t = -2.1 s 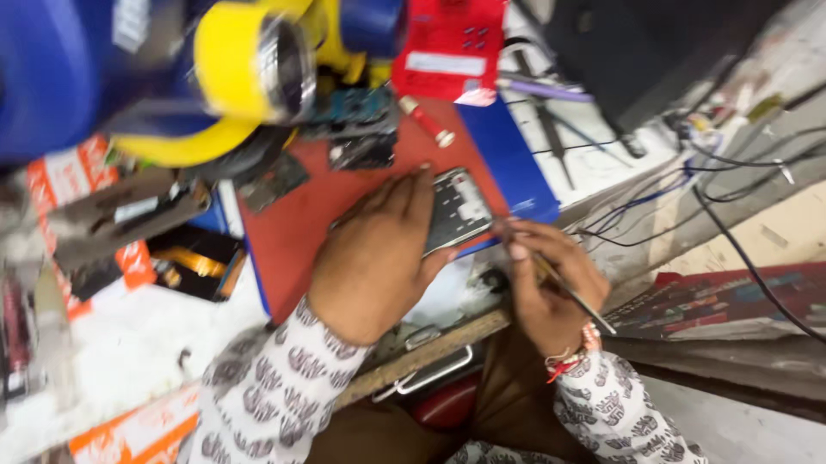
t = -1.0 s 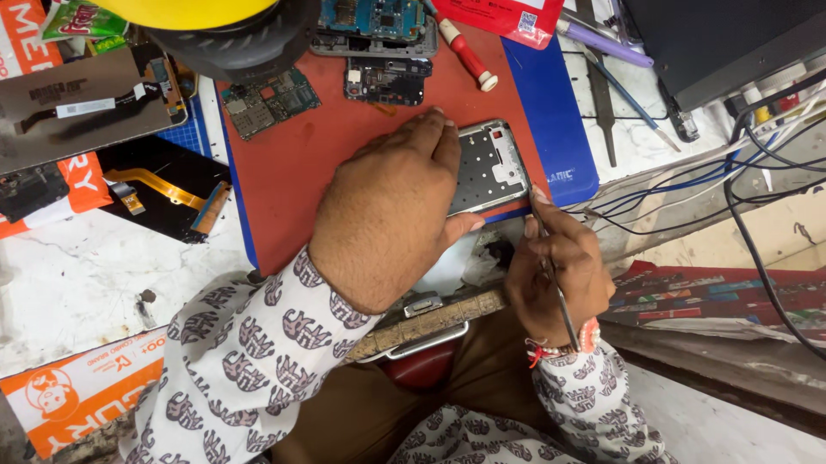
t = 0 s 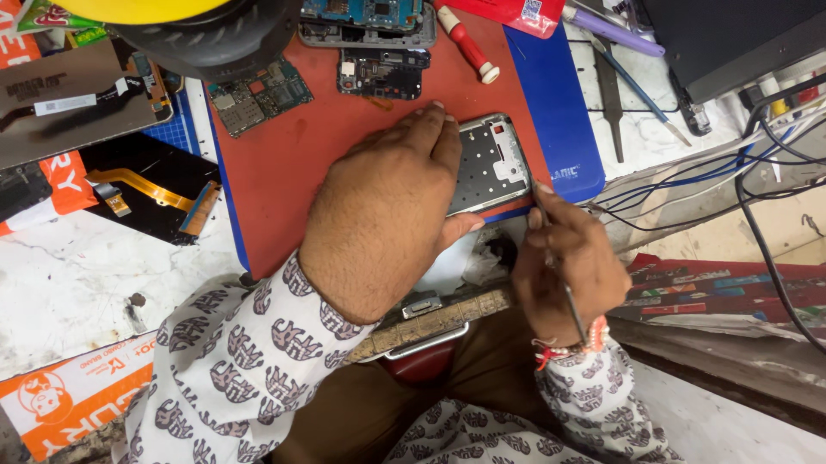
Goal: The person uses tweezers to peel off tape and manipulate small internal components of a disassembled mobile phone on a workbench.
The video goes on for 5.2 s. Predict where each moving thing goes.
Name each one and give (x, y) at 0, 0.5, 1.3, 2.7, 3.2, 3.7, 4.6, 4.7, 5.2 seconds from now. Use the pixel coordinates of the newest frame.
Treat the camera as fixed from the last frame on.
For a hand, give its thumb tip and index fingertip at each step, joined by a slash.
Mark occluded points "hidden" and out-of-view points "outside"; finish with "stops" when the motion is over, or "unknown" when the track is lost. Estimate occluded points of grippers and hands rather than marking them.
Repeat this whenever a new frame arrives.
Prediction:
metal tweezers: (558, 268) (567, 237) (575, 188) (596, 148) (618, 157) (599, 118) (627, 110) (614, 118) (562, 219)
right hand: (531, 206)/(547, 235) (536, 188)/(549, 207) (534, 145)/(540, 164) (546, 133)/(556, 146) (552, 138)/(579, 139) (546, 111)/(579, 106) (556, 105)/(585, 103) (558, 108)/(587, 107) (537, 182)/(557, 181)

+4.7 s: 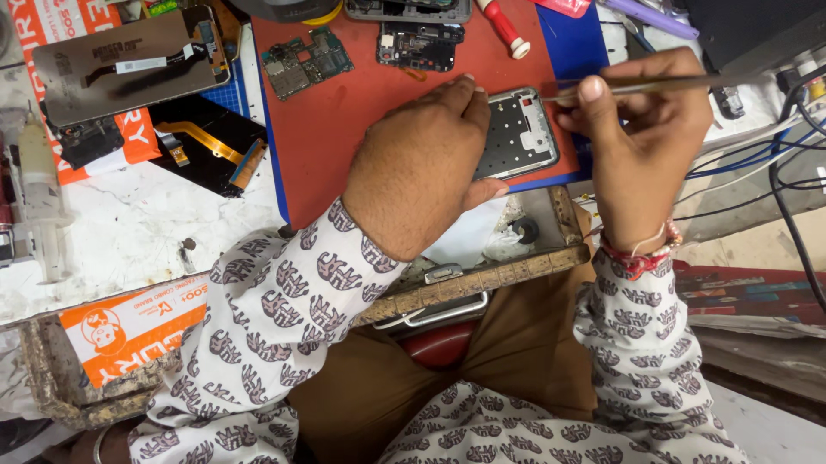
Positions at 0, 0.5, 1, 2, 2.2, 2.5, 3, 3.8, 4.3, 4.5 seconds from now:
metal tweezers: (645, 86) (589, 185) (585, 181) (583, 163) (580, 159) (584, 158) (586, 174) (580, 177) (594, 155) (592, 173)
right hand: (589, 77)/(619, 77) (566, 149)/(585, 148) (562, 150)/(577, 146) (560, 137)/(565, 125) (556, 132)/(561, 121) (562, 132)/(563, 125) (559, 139)/(569, 134) (559, 147)/(564, 137) (563, 127)/(568, 123) (563, 144)/(574, 135)

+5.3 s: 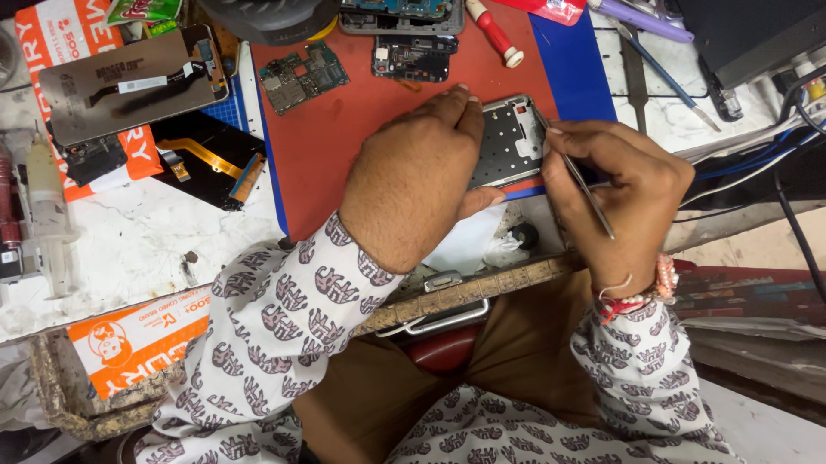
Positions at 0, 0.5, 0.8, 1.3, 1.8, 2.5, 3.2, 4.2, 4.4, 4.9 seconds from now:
metal tweezers: (572, 170) (588, 164) (583, 166) (577, 159) (531, 145) (610, 164) (627, 179) (540, 250) (548, 216) (436, 142)
left hand: (491, 201)/(468, 103) (493, 202)/(466, 105) (490, 200)/(467, 101) (490, 199)/(465, 100) (485, 198)/(459, 89) (512, 132)/(520, 111) (511, 92)/(528, 90) (441, 260)/(442, 257) (448, 268)/(435, 276) (398, 228)/(338, 227)
right hand: (551, 151)/(556, 134) (562, 136)/(567, 133) (556, 137)/(566, 133) (546, 140)/(553, 122) (512, 135)/(508, 112) (584, 137)/(598, 124) (609, 139)/(626, 125) (524, 237)/(516, 233) (523, 221)/(518, 201) (397, 170)/(388, 165)

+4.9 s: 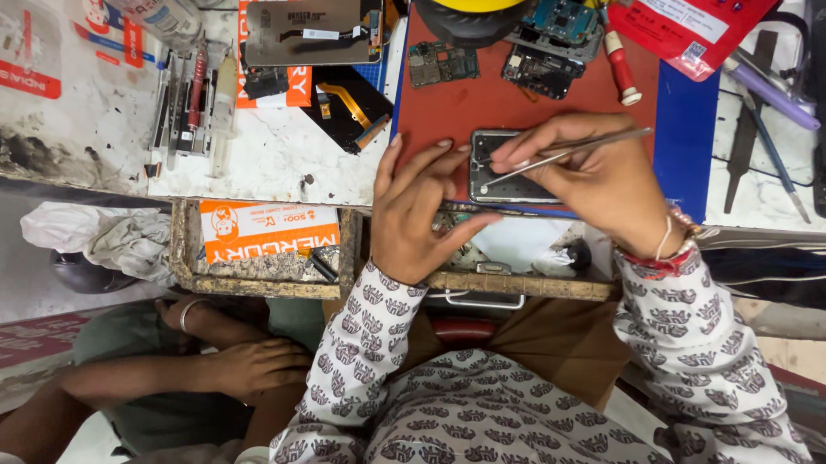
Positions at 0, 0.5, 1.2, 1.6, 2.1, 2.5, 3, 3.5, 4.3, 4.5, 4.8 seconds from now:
metal tweezers: (565, 152) (567, 154) (572, 163) (577, 134) (565, 164) stops
left hand: (496, 217)/(448, 199) (492, 211)/(447, 197) (494, 207)/(464, 152) stops
right hand: (518, 166)/(512, 159) (529, 167)/(509, 133) (534, 171)/(510, 141) (536, 157)/(521, 155) (512, 178)/(516, 170) (508, 176)/(509, 167) (507, 179)/(509, 171) (509, 183)/(510, 174) (507, 189)/(510, 181) (505, 189)/(507, 179) (508, 190)/(503, 178)

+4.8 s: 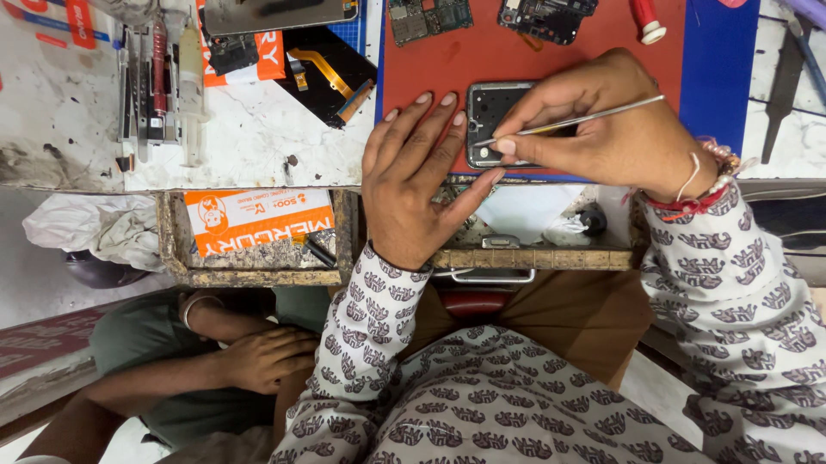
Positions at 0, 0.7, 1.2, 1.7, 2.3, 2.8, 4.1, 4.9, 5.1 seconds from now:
metal tweezers: (569, 121) (570, 121) (569, 130) (565, 124) (563, 123) (566, 103) (563, 124) (563, 132) (563, 136)

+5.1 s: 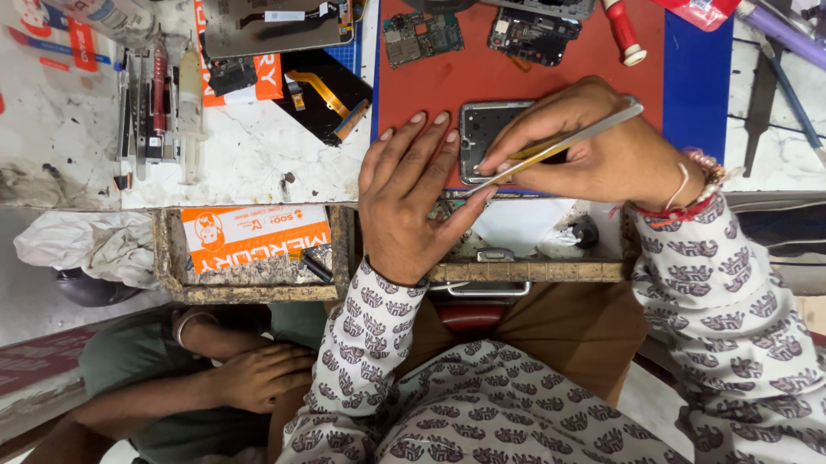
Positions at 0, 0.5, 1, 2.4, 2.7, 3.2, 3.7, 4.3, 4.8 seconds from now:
metal tweezers: (554, 151) (554, 151) (543, 121) (540, 115) (541, 127) (538, 115) (540, 127) (534, 116) (539, 110)
right hand: (511, 175)/(493, 162) (508, 176)/(489, 165) (498, 164)/(487, 160) (494, 161)/(486, 160) (490, 166)/(482, 166) (493, 161)/(488, 161) (496, 167)/(489, 167) stops

